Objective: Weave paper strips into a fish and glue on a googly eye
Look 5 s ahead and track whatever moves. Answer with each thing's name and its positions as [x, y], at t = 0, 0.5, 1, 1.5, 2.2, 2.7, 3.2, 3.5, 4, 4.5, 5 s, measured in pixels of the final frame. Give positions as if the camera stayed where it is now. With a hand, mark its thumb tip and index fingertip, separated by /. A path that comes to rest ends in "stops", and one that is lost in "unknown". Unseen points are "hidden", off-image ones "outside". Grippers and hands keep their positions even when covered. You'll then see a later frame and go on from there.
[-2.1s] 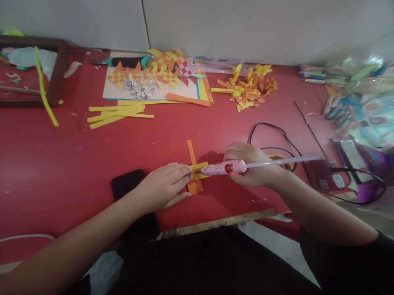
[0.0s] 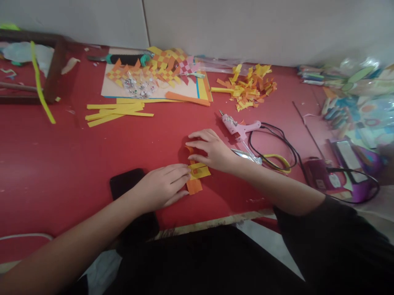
pink hot glue gun: [238, 129] [238, 129] [238, 129] [238, 129] [238, 129] [236, 128] [240, 148] [225, 163] [224, 161] [223, 159] [217, 162]
right hand: [189, 156]/[186, 147] [197, 167]/[195, 147] [201, 181]/[195, 178] [203, 184]/[197, 183] [212, 149]/[209, 127] [252, 132]/[237, 122] [238, 150]/[241, 152] [228, 164]/[228, 167] [230, 162]/[240, 163] [230, 161]/[239, 160] [223, 162]/[236, 160]

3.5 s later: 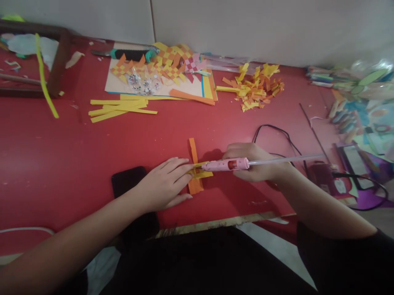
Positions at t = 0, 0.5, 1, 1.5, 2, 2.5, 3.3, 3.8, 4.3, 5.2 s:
pink hot glue gun: [229, 165] [228, 162] [227, 161] [221, 163] [232, 173] [229, 173] [227, 174] [236, 169] [245, 130] [244, 129]
right hand: [232, 166]/[231, 168] [233, 163]/[244, 164] [234, 162]/[243, 162] [227, 164]/[241, 162] [237, 173]/[247, 175] [234, 174]/[245, 174] [233, 174]/[243, 173] [242, 168]/[254, 168] [265, 128]/[246, 123] [197, 162]/[201, 163]

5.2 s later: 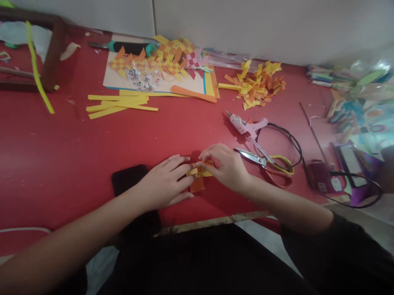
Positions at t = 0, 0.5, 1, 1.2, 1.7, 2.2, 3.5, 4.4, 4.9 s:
left hand: [192, 193]/[194, 175] [193, 193]/[195, 174] [195, 191]/[198, 172] [195, 193]/[196, 171] [195, 194]/[196, 170] [195, 195]/[196, 170] [196, 200]/[201, 171] [194, 215]/[201, 171] [194, 213]/[202, 172]
right hand: [199, 160]/[203, 162] [210, 177]/[199, 174] [209, 181]/[203, 180] [208, 183]/[202, 181] [206, 186]/[202, 184] [204, 190]/[202, 185] [206, 191]/[203, 190] [258, 123]/[254, 117] [262, 128]/[245, 122]

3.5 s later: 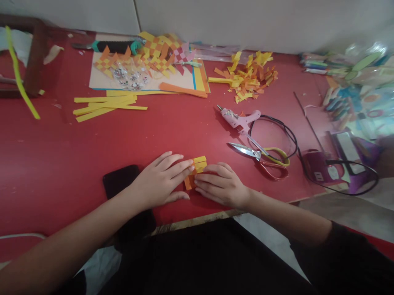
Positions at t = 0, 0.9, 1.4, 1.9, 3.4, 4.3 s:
pink hot glue gun: [238, 120] [238, 120] [236, 123] [249, 135] [222, 165] [234, 126]
left hand: [190, 197]/[194, 168] [188, 212]/[194, 168] [188, 210]/[195, 169] [189, 199]/[190, 175] [188, 197]/[188, 176] [181, 166]/[184, 161]
right hand: [199, 188]/[197, 187] [249, 116]/[245, 110] [255, 121]/[238, 116] [248, 143]/[242, 141] [226, 165]/[236, 166] [254, 120]/[233, 116]

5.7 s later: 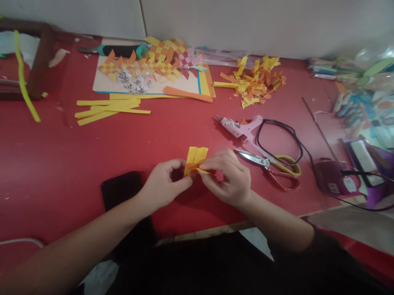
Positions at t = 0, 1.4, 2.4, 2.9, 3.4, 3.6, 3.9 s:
yellow and orange woven paper piece: [196, 164] [198, 173] [187, 167] [192, 160] [195, 170] [196, 172] [196, 177]
left hand: [195, 179]/[193, 177] [198, 172]/[194, 178] [193, 165]/[185, 172] [182, 156]/[188, 165] [196, 170]/[184, 178] [196, 169]/[192, 173] [198, 173]/[188, 177]
right hand: [203, 170]/[201, 172] [207, 162]/[213, 165] [200, 167]/[202, 155] [202, 158]/[205, 164] [206, 166]/[208, 166] [206, 167]/[209, 169] [203, 174]/[206, 174]

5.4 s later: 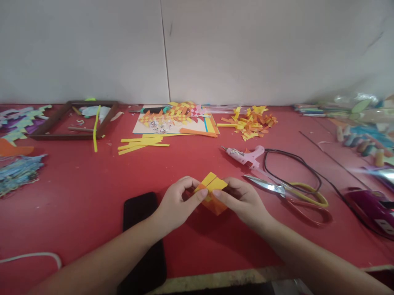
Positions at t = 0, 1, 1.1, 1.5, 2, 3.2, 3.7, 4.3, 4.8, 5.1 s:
scissors with yellow and red handles: [283, 191] [283, 191] [283, 191] [283, 191] [283, 191] [283, 191] [283, 191] [283, 191] [286, 198] [289, 208]
left hand: [208, 189]/[202, 196] [210, 194]/[203, 202] [210, 196]/[199, 205] [209, 192]/[202, 200] [209, 191]/[203, 182] [203, 196]/[206, 192] [206, 200]/[208, 192] [202, 189]/[200, 181] [202, 188]/[201, 178] [202, 187]/[201, 177]
right hand: [213, 191]/[214, 194] [215, 194]/[216, 198] [214, 195]/[215, 200] [217, 189]/[222, 196] [217, 189]/[217, 192] [215, 203]/[211, 205] [219, 191]/[221, 186] [297, 199]/[292, 196] [309, 212]/[292, 197] [311, 219]/[296, 205]

